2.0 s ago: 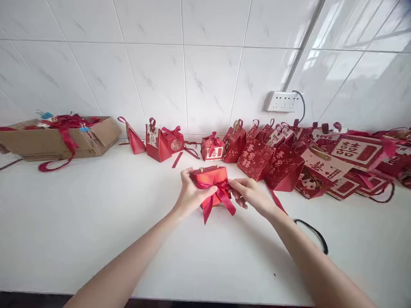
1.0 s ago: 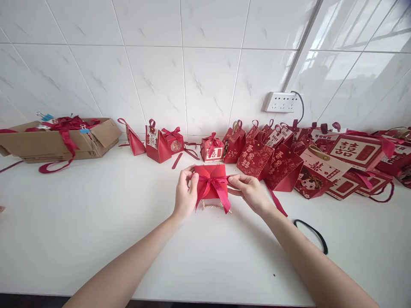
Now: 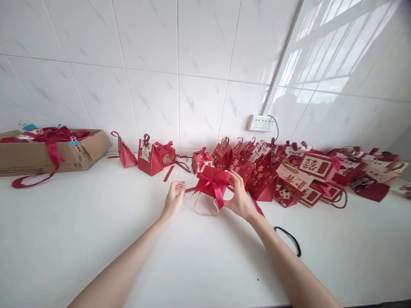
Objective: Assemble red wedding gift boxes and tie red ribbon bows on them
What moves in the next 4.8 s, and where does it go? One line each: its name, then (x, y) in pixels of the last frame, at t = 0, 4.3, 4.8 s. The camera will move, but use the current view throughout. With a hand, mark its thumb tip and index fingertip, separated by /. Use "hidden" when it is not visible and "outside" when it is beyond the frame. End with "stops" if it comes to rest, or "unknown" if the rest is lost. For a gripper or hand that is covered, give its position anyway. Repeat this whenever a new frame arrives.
small red gift box with ribbon bow and cord handle: (213, 183) outside hidden

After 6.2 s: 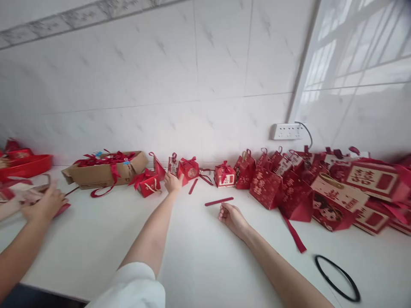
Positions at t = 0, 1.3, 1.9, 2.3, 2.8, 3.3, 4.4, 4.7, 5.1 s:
red windowed gift box with white wedding couple picture: (175, 171) (226, 194) (217, 214) (224, 223) (227, 225) (228, 226) (220, 210) (224, 215) (225, 222)
left hand: (181, 174)/(173, 171) (217, 211)/(222, 209) (203, 196)/(215, 198) (223, 213)/(222, 214) (227, 217)/(226, 217) (228, 218)/(228, 217) (226, 214)/(222, 197) (216, 209)/(212, 193) (219, 205)/(216, 209)
right hand: (219, 202)/(222, 209) (228, 211)/(243, 184) (230, 215)/(221, 223) (241, 202)/(235, 196) (237, 202)/(238, 195) (236, 201)/(233, 202) (222, 222)/(226, 201) (236, 205)/(234, 203) (238, 206)/(236, 201)

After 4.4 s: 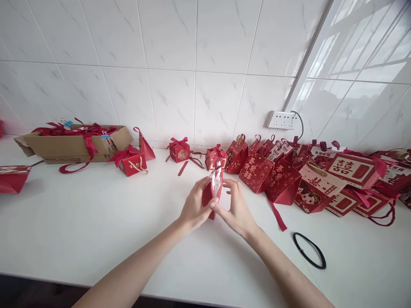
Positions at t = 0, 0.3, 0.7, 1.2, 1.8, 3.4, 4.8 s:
red windowed gift box with white wedding couple picture: (214, 190) (218, 195) (219, 202) (220, 203) (220, 203) hidden (213, 176)
left hand: (217, 196)/(213, 179) (207, 191)/(204, 174) (211, 187)/(207, 191) (210, 186)/(208, 190) (215, 201)/(216, 187) unknown
right hand: (212, 203)/(218, 183) (228, 187)/(226, 185) (230, 187)/(229, 183) (231, 184)/(230, 189) (231, 185)/(228, 189) (234, 185)/(223, 183) (224, 201)/(220, 191)

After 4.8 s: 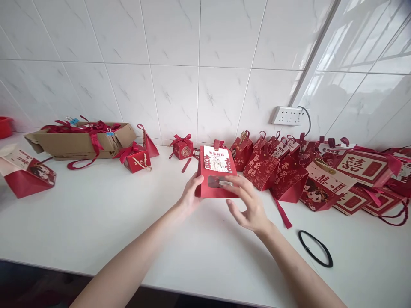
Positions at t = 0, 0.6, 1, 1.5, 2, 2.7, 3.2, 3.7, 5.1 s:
red windowed gift box with white wedding couple picture: (217, 172) (220, 174) (222, 178) (227, 183) (224, 184) (220, 179) (228, 195) (228, 175) (221, 183)
left hand: (203, 173)/(212, 169) (199, 173)/(209, 167) (209, 177)/(211, 173) (211, 182)/(213, 174) (210, 189)/(207, 174) (206, 178)/(209, 172) unknown
right hand: (228, 197)/(224, 187) (236, 184)/(238, 169) (235, 183)/(236, 173) (242, 190)/(243, 173) (239, 193)/(240, 172) (237, 183)/(236, 175) (241, 198)/(241, 177) (243, 177)/(237, 180) (235, 192)/(238, 176)

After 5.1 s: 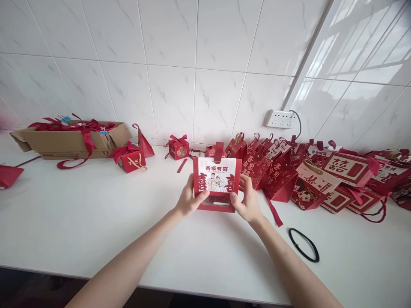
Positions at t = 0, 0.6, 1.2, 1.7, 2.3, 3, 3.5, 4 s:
red windowed gift box with white wedding couple picture: (216, 183) (216, 198) (222, 203) (222, 197) (222, 191) (221, 190) (221, 191) (219, 193)
left hand: (208, 190)/(204, 175) (210, 187)/(210, 187) (200, 191)/(215, 192) (203, 186)/(213, 193) (201, 183)/(211, 186) (206, 189)/(207, 186) (206, 188)/(207, 188) (203, 192)/(205, 189)
right hand: (229, 192)/(233, 176) (224, 193)/(224, 182) (234, 180)/(227, 182) unknown

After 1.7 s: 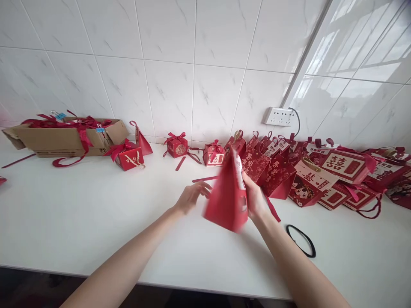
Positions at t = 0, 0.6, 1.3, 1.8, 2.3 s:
left hand: (201, 184)/(212, 191) (200, 181)/(210, 184) (205, 187)/(206, 184) (205, 186)/(206, 186) (202, 190)/(204, 187)

